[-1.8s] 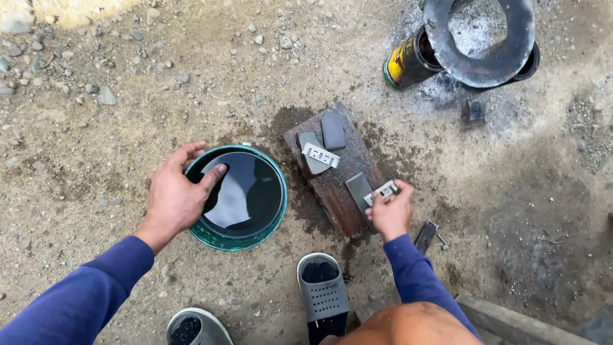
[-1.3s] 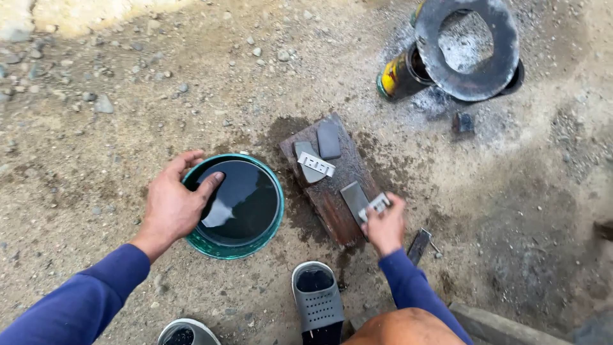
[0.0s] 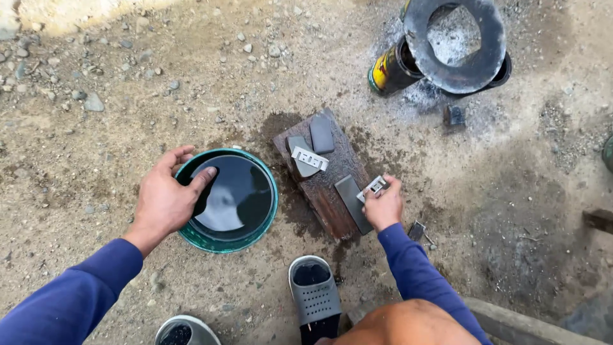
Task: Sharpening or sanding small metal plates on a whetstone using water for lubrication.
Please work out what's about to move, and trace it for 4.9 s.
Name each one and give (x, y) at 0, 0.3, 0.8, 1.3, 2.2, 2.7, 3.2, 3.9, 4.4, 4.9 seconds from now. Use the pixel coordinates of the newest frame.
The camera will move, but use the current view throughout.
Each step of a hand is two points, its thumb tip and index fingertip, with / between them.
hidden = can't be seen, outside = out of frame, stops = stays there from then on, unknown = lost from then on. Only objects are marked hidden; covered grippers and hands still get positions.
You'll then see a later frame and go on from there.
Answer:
small slotted metal plate: (373, 189) (370, 184) (365, 213) (355, 181) (362, 189) (366, 187) (361, 202) (357, 206) (355, 179) (363, 213)
right hand: (369, 196)/(385, 184) (370, 193)/(385, 177) (361, 216)/(378, 200) (358, 192)/(363, 174) (360, 197)/(376, 180) (365, 189)/(381, 176) (361, 209)/(375, 191) (357, 207)/(362, 187) (355, 182)/(361, 161) (362, 212)/(370, 191)

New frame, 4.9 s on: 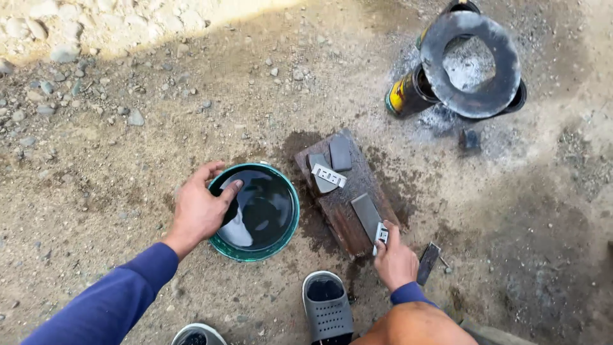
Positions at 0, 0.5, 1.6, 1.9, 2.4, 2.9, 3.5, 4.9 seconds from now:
small slotted metal plate: (380, 238) (370, 204) (379, 201) (382, 204) (388, 219) (388, 217) (388, 243) (382, 227)
right hand: (380, 236)/(387, 216) (371, 208)/(377, 192) (380, 211)/(394, 197) (382, 210)/(397, 193) (386, 216)/(405, 204) (384, 220)/(403, 207) (387, 243)/(403, 228) (383, 227)/(392, 215)

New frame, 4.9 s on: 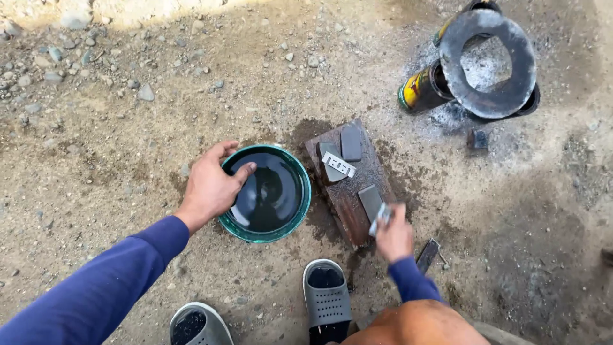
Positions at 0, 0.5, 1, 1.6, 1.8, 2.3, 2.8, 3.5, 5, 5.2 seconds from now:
small slotted metal plate: (380, 218) (386, 205) (383, 229) (400, 181) (382, 220) (373, 192) (378, 222) (375, 214) (303, 279) (303, 277)
left hand: (252, 167)/(234, 144) (251, 166)/(232, 143) (250, 166)/(234, 145) (254, 167)/(234, 143) (252, 168)/(234, 143) (250, 165)/(231, 142) (249, 164)/(229, 143) (252, 167)/(236, 145) (305, 314)/(324, 250) (302, 312)/(323, 249)
right hand: (381, 219)/(391, 208) (386, 206)/(402, 194) (381, 231)/(397, 216) (400, 180)/(413, 171) (387, 232)/(389, 230) (372, 205)/(382, 186) (376, 223)/(383, 205) (374, 220)/(380, 200) (309, 279)/(296, 262) (309, 274)/(295, 258)

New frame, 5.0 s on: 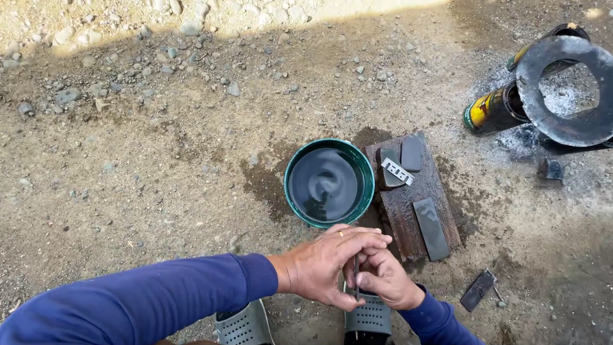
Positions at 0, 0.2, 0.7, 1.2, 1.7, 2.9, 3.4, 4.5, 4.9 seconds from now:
small slotted metal plate: (356, 274) (355, 273) (355, 270) (353, 270) (354, 267) (433, 255) (427, 264) (422, 262) (428, 242)
left hand: (356, 305)/(384, 243) (353, 303)/(382, 243) (353, 300)/(383, 238) (350, 299)/(384, 239) (351, 296)/(381, 238) (339, 186)/(330, 139) (338, 180)/(327, 137) stops
right hand: (361, 278)/(347, 262) (360, 273)/(346, 259) (364, 267)/(347, 257) (363, 270)/(346, 260) (355, 292)/(341, 251) (442, 261)/(432, 228) (439, 270)/(424, 230) (433, 267)/(420, 229) (425, 247)/(444, 227)

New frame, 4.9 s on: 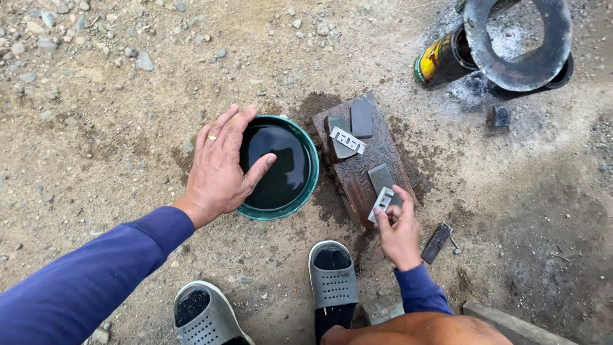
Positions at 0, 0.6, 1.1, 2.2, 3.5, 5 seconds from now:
small slotted metal plate: (381, 204) (386, 188) (388, 216) (389, 196) (385, 214) (382, 187)
right hand: (379, 210)/(396, 187) (384, 189)/(399, 172) (387, 218)/(398, 198) (388, 198)/(400, 182) (385, 214)/(396, 194) (382, 191)/(397, 179)

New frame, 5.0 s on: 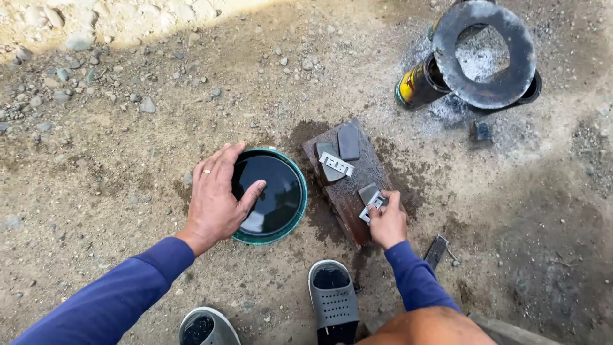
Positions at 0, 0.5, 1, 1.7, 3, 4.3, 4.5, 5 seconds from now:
small slotted metal plate: (373, 207) (374, 230) (371, 205) (375, 203) (377, 225) (375, 221) (375, 206) (377, 218)
right hand: (373, 211)/(386, 198) (373, 229)/(385, 216) (372, 209)/(384, 198) (375, 207)/(389, 195) (377, 223)/(388, 210) (373, 216)/(386, 202) (375, 209)/(387, 195) (377, 211)/(388, 197)

